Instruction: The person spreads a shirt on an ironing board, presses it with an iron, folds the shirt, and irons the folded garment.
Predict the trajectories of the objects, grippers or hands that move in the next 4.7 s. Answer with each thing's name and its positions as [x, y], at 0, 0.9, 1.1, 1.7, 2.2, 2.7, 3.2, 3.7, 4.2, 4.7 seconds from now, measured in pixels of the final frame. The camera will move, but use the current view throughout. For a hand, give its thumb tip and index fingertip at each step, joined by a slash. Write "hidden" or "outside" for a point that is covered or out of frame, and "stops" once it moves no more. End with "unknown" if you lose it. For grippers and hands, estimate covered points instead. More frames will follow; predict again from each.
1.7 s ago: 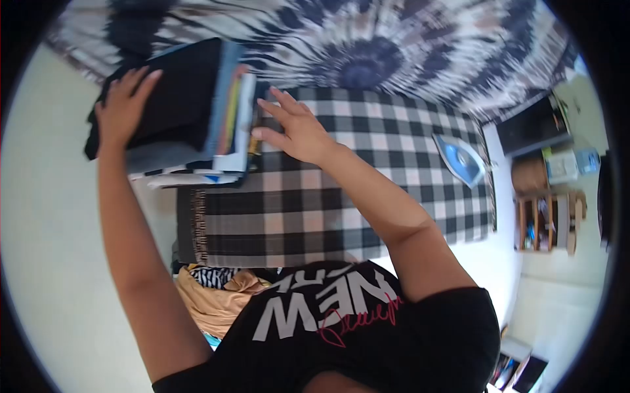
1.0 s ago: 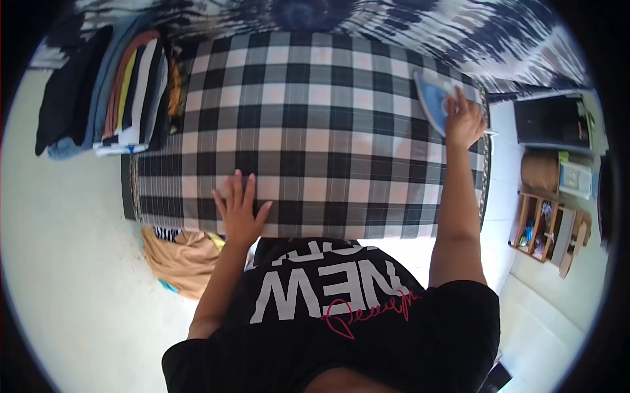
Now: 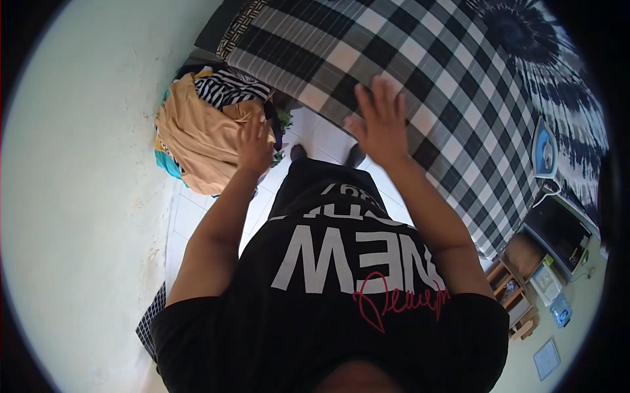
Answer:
tan collared shirt: [202, 140] [218, 152] [210, 129] [547, 142] [502, 97] [490, 85] [528, 128] [532, 148] [515, 141] [504, 149]
left hand: [271, 142]/[268, 120] [205, 156]/[215, 145] [156, 206]/[155, 162] unknown
right hand: [345, 119]/[358, 89] outside/[421, 388] [437, 369]/[466, 359] [556, 193]/[555, 186] [500, 167]/[508, 165] [481, 168]/[492, 161] [516, 174]/[539, 166] [543, 171]/[544, 160] [531, 195]/[533, 180] [524, 198]/[529, 180]

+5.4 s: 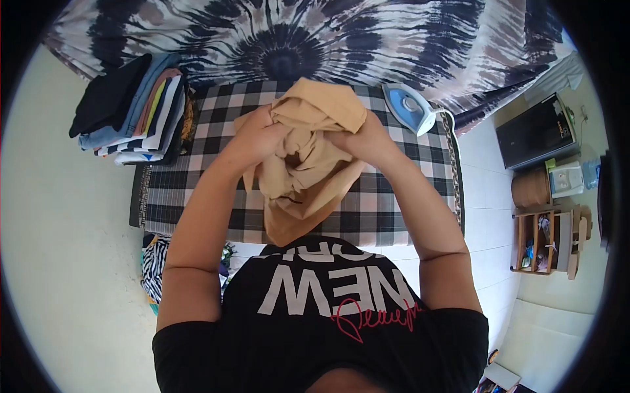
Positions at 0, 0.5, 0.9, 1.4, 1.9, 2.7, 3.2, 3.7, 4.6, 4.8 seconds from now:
tan collared shirt: [305, 155] [299, 144] [300, 158] [295, 163] [290, 161] [307, 170] [301, 176] [300, 177] [288, 176] [285, 177]
left hand: [294, 129]/[299, 116] [267, 125]/[276, 115] [285, 139]/[301, 131] [278, 147]/[293, 144] [289, 152]/[305, 149] [261, 162]/[268, 149] [260, 161]/[265, 144] [269, 159]/[272, 142] [264, 163]/[281, 157] [262, 173]/[280, 161]
right hand: [335, 128]/[330, 116] [324, 122]/[313, 123] [334, 132]/[336, 122] [319, 150]/[316, 132] [317, 153]/[320, 160] [419, 164]/[421, 166] [311, 175]/[306, 151] [325, 178]/[316, 159] [319, 168]/[313, 139] [314, 186]/[301, 174]

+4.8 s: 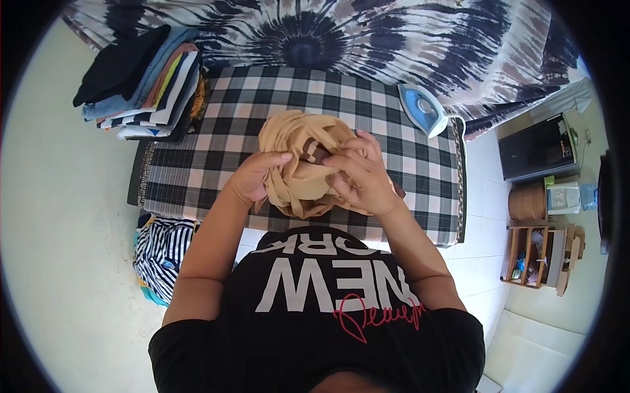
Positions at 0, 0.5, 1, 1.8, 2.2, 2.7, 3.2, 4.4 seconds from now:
tan collared shirt: [305, 164] [303, 168] [305, 173] [291, 155] [288, 130] [283, 132] [289, 134] [305, 189]
left hand: [284, 157]/[301, 147] [284, 164]/[298, 155] [281, 140]/[276, 118] [128, 117]/[145, 102] [220, 137]/[210, 124] [222, 177]/[213, 173] [208, 171]/[207, 173] [172, 118]/[194, 119]
right hand: [337, 176]/[326, 162] [329, 154]/[333, 152] [330, 141]/[330, 130] [462, 154]/[460, 151] [365, 169]/[365, 151] [332, 189]/[331, 173] [347, 173]/[344, 160] [461, 161]/[449, 154]

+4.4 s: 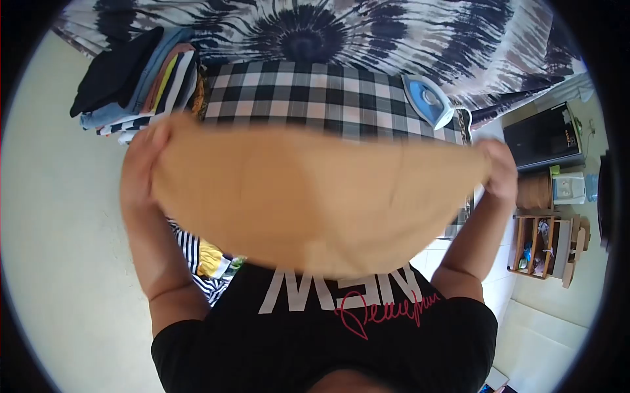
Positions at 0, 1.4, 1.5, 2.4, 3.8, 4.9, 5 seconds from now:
tan collared shirt: [310, 192] [311, 166] [307, 173] [296, 164] stops
left hand: [167, 127]/[191, 125] [247, 199]/[242, 198] [244, 223]/[239, 223] [207, 168]/[204, 171] [183, 171]/[187, 172] [197, 175]/[194, 167] [217, 185]/[216, 174]
right hand: [470, 157]/[458, 150] [381, 195]/[384, 194] [383, 221]/[383, 219] [402, 121]/[403, 135] [417, 128]/[412, 128] stops

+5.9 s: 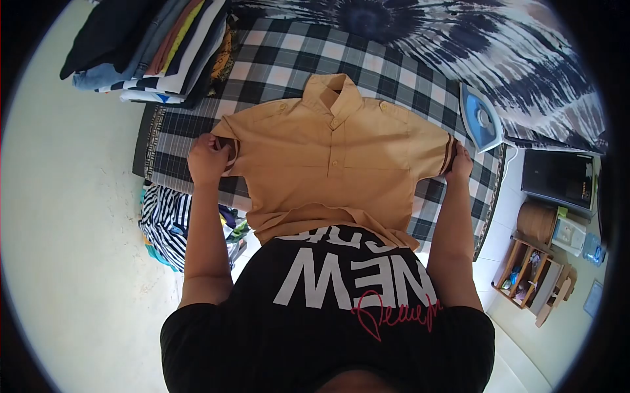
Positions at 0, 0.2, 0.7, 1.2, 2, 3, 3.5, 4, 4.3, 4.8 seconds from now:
tan collared shirt: [331, 162] [332, 161] [331, 160] [331, 160] [336, 159] [336, 172] [481, 188] [562, 297] [371, 128] [338, 126]
left hand: [220, 149]/[215, 138] [217, 147]/[211, 138] [186, 146]/[188, 140] [186, 144]/[184, 139] [304, 151]/[306, 129] [274, 107]/[272, 105] [512, 73]/[506, 69] unknown

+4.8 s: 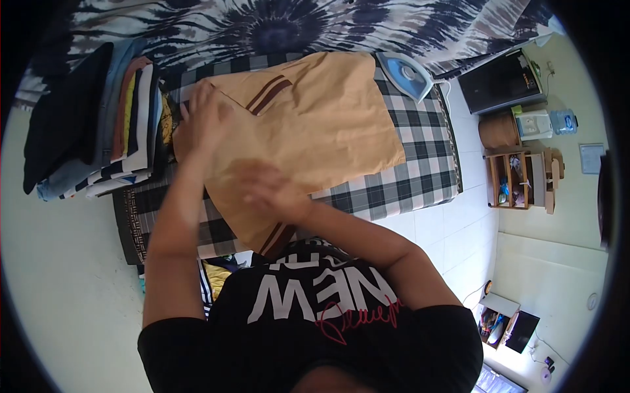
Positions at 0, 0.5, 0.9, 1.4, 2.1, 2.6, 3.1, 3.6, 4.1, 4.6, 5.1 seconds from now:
tan collared shirt: [295, 138] [300, 137] [315, 146] [315, 151] [306, 149] [288, 149] stops
blue and white iron: [406, 76] [406, 76] [406, 76] [406, 76] [406, 76] [409, 78] [304, 178] [236, 197] [357, 191] [370, 152] [375, 99]
left hand: [227, 109]/[219, 89] [224, 205]/[202, 204] [235, 219]/[231, 223] [288, 197]/[275, 180] [247, 66]/[248, 64] [208, 181]/[194, 178] [225, 225]/[221, 233] [222, 229]/[220, 234] [223, 229]/[219, 232] [218, 206]/[208, 210] [206, 194]/[196, 194]
right hand: [250, 200]/[241, 182] [394, 146]/[409, 144] [405, 169]/[409, 165] [368, 163]/[370, 140] [364, 83]/[363, 70] [414, 79]/[418, 73] [308, 181]/[314, 159] [231, 207]/[232, 190] [368, 202]/[357, 184] [368, 148]/[376, 132] [366, 92]/[375, 83]

